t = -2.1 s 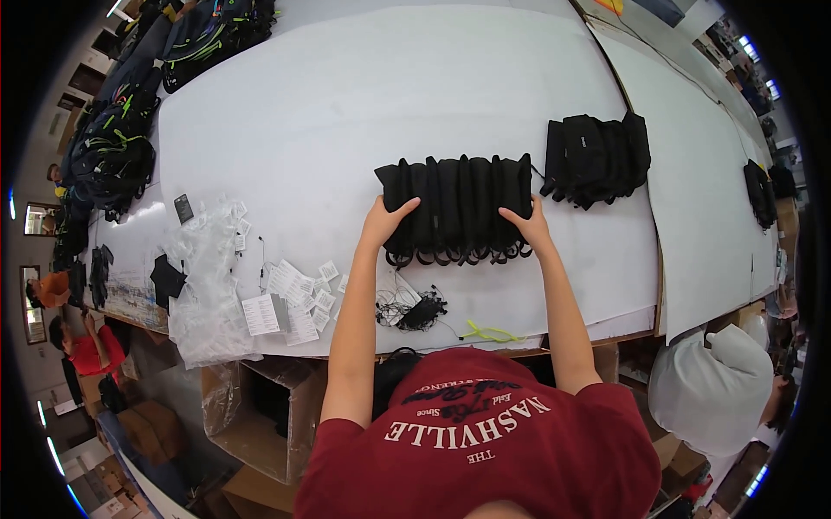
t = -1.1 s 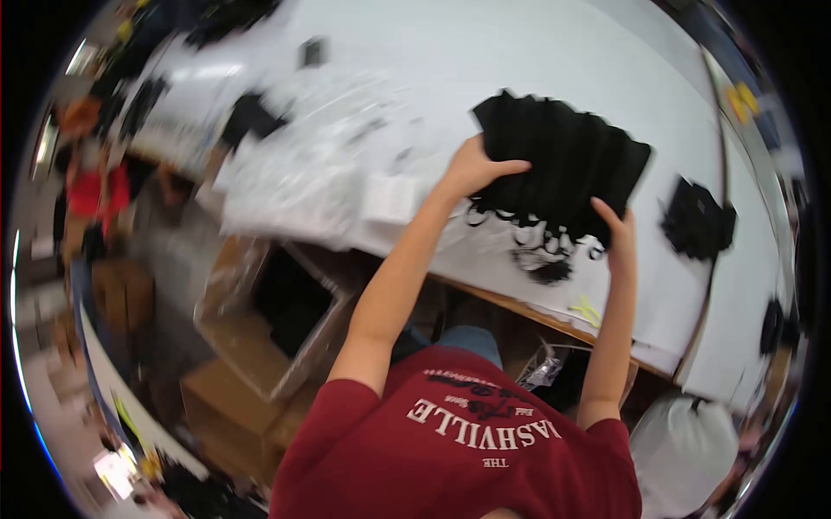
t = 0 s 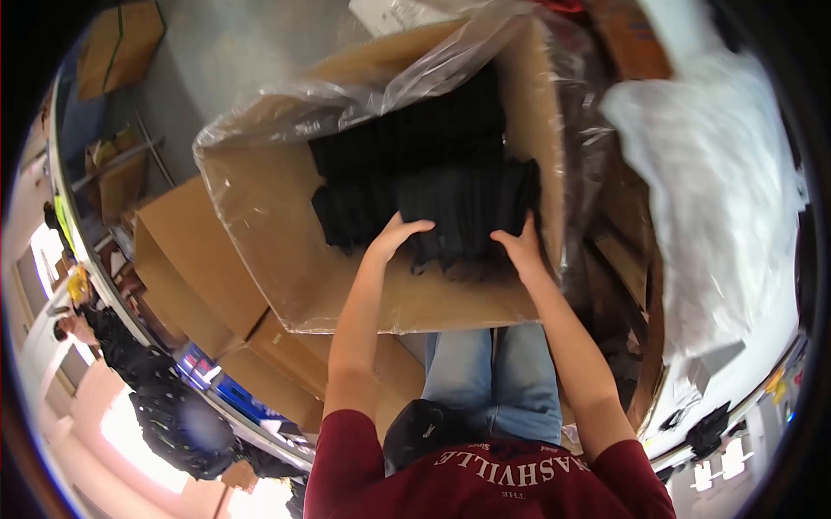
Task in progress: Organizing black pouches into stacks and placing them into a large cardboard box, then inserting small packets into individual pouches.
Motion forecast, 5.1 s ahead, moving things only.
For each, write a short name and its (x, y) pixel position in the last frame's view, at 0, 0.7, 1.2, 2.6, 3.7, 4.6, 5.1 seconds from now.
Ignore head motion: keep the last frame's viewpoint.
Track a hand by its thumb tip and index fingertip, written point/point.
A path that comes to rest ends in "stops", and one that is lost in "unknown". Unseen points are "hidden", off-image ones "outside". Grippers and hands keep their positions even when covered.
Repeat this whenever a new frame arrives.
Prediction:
stack of black pouches: (467, 211) (472, 199) (471, 194) hidden hidden hidden hidden
black pouch: hidden hidden hidden hidden (707, 426) (712, 417) (722, 371)
left hand: (428, 225)/(420, 209) (445, 204)/(420, 186) (443, 208)/(423, 183) (431, 251)/(416, 240) (691, 435)/(692, 422) (729, 402)/(719, 394) (720, 385)/(731, 352)
right hand: (488, 234)/(516, 203) (500, 204)/(519, 185) (483, 197)/(517, 182) (573, 394)/(576, 385) (702, 422)/(701, 430) (686, 438)/(702, 439) (699, 423)/(711, 431)

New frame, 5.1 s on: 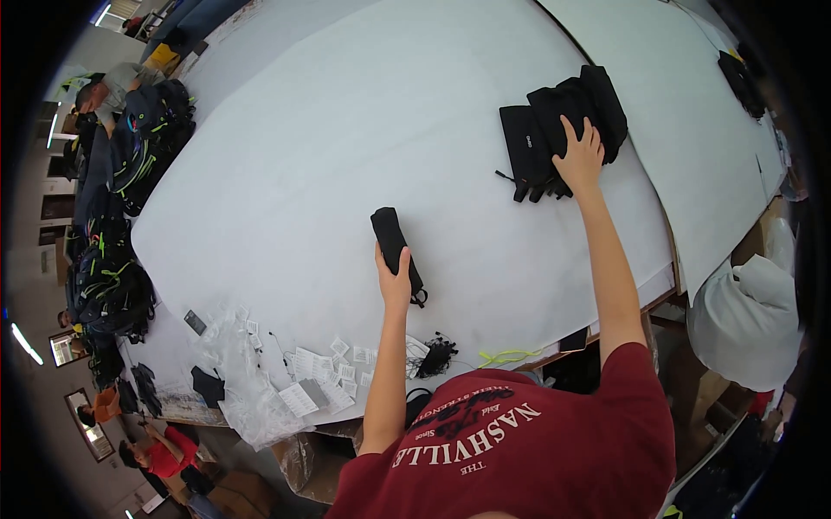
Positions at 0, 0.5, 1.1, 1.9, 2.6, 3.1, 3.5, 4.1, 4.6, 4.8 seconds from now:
black pouch: (571, 130) (549, 121) (408, 248) stops
black pouch: (522, 148) (522, 148) (522, 148) (421, 231) (445, 218) (422, 239) stops
black pouch: hidden hidden hidden (539, 149) (539, 149) (539, 149) (539, 149) (537, 143) (444, 235) (443, 236)
left hand: (407, 249)/(376, 241) (406, 250)/(384, 227) (410, 249)/(391, 223) (416, 240)/(408, 212) (413, 234)/(390, 208) (422, 238)/(408, 211) (426, 239)/(411, 213) unknown
right hand: (559, 154)/(564, 114) (541, 160)/(556, 129) (455, 229)/(451, 210) (424, 263)/(431, 230) (467, 227)/(459, 232) (432, 266)/(439, 257) (431, 266)/(436, 260) (530, 163)/(535, 141) (462, 249)/(456, 225) (453, 250)/(447, 226)

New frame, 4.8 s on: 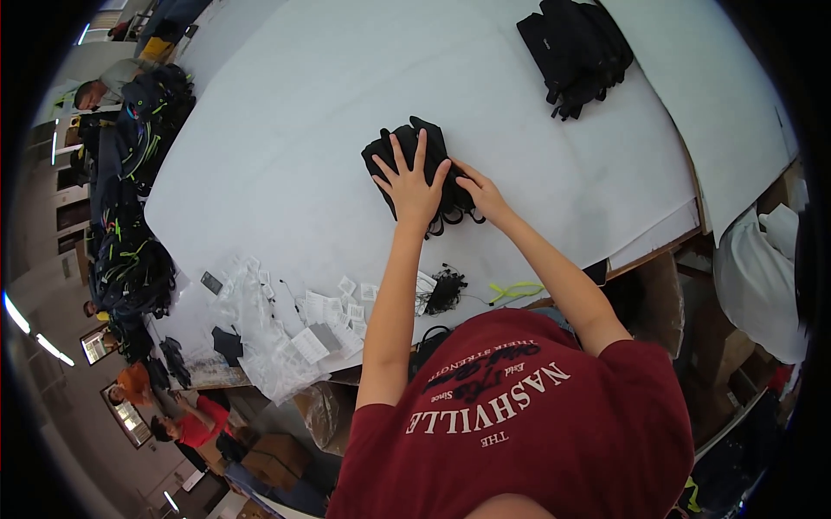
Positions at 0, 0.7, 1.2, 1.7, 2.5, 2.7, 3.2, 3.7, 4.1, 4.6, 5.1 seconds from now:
black pouch: hidden (574, 28) (454, 142) (453, 143) (451, 146) (452, 149) (451, 153) (451, 148) (449, 149) (446, 149) (449, 141)
black pouch: hidden hidden (543, 53) (548, 51) (472, 136) (475, 139) (474, 144) (469, 137) stops
black pouch: hidden hidden hidden hidden (566, 65) (566, 65) (552, 67) (490, 125) stops
black pouch: hidden hidden hidden hidden hidden hidden hidden (566, 65) (566, 65) (532, 85) (503, 114)
right hand: (458, 180)/(450, 157) (569, 48)/(588, 37) (462, 166)/(469, 144) (525, 70)/(532, 41) (490, 160)/(479, 135) (492, 158)/(482, 135) (565, 95)/(575, 80) (504, 152)/(511, 142) (528, 122)/(540, 106) (549, 107)/(551, 83) (519, 142)/(512, 123)

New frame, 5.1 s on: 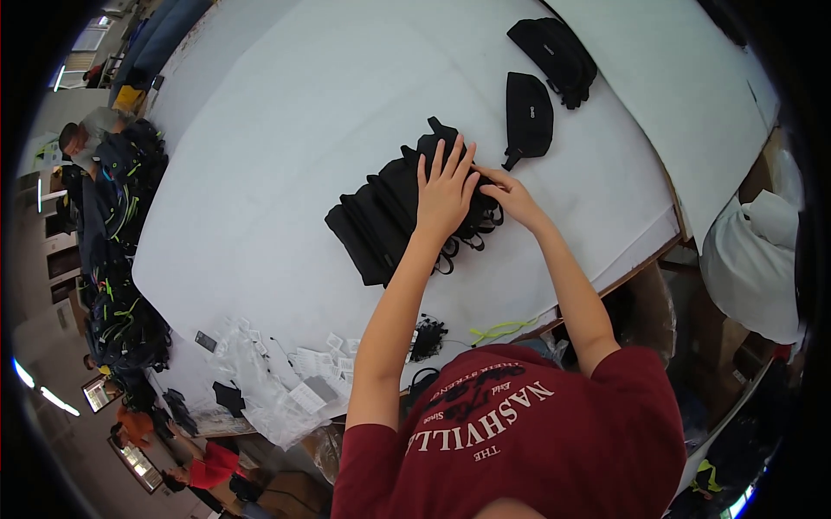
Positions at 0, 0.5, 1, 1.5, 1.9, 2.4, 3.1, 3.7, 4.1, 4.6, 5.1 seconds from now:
black pouch: (528, 115) (481, 126) (473, 136) (481, 139) (480, 142) (477, 144) (474, 147) hidden hidden hidden hidden
black pouch: (543, 54) (543, 54) (543, 54) (543, 54) (543, 54) (540, 52) (501, 146) hidden hidden hidden hidden
stack of black pouches: hidden hidden hidden hidden hidden hidden hidden (432, 200) (434, 191) (423, 218) (352, 339)
left hand: (473, 175)/(468, 146) (478, 178)/(473, 149) (475, 144)/(472, 115) (484, 145)/(478, 122) (487, 158)/(477, 128) unknown
right hand: (484, 183)/(475, 163) (505, 142)/(515, 118) (493, 166)/(492, 144) (496, 182)/(501, 158) (500, 170)/(501, 155) (556, 82)/(541, 38) (526, 164)/(513, 150) (503, 146)/(510, 139) (477, 170)/(485, 161) (476, 208)/(469, 192) (398, 313)/(399, 279)

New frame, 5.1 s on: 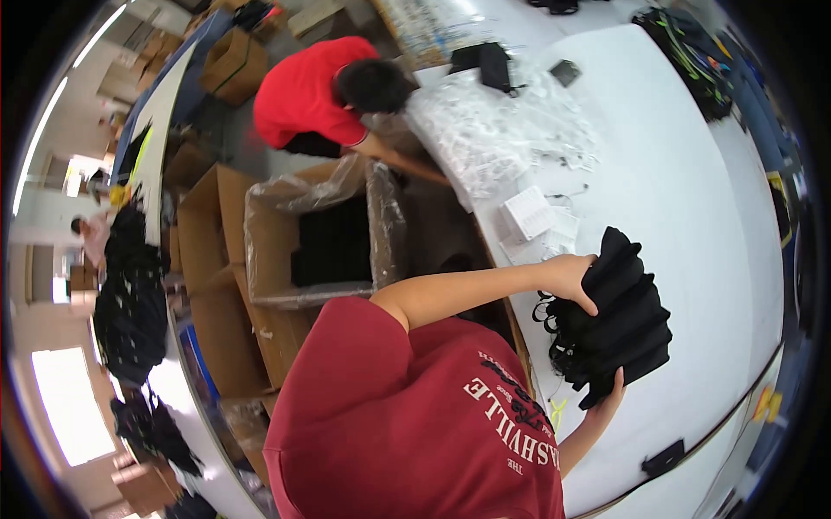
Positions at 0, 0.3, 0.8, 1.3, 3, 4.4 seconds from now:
stack of black pouches: (610, 318) (589, 305) (583, 322) (574, 281) (426, 230) (318, 237)
left hand: (589, 313)/(597, 266) (555, 315)/(555, 258) (547, 330)/(547, 277) (532, 288)/(531, 240) (398, 269)/(366, 248) (298, 245)/(298, 240)
right hand: (620, 366)/(622, 356) (610, 355)/(614, 343) (601, 374)/(609, 365) (602, 338)/(612, 331) (479, 229)/(490, 213) (332, 235)/(339, 235)

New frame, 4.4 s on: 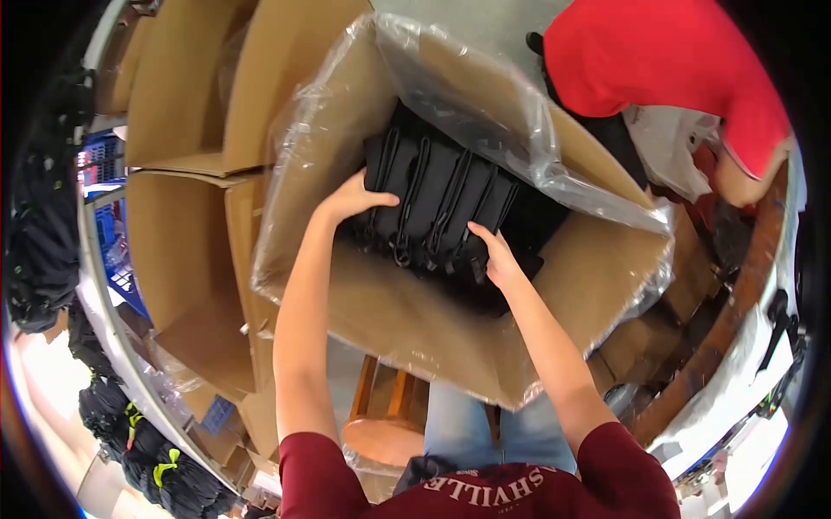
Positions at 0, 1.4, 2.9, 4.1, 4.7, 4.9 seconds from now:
stack of black pouches: (438, 201) (432, 152) hidden hidden hidden hidden
left hand: (398, 202)/(389, 169) (415, 152)/(404, 120) (442, 330)/(449, 319) (586, 480)/(582, 473) (464, 507)/(461, 502) (456, 467)/(456, 459)
right hand: (469, 222)/(469, 213) (462, 166)/(494, 160) (594, 468)/(597, 461) (513, 515)/(517, 516) (386, 472)/(392, 459) (401, 433)/(402, 416)

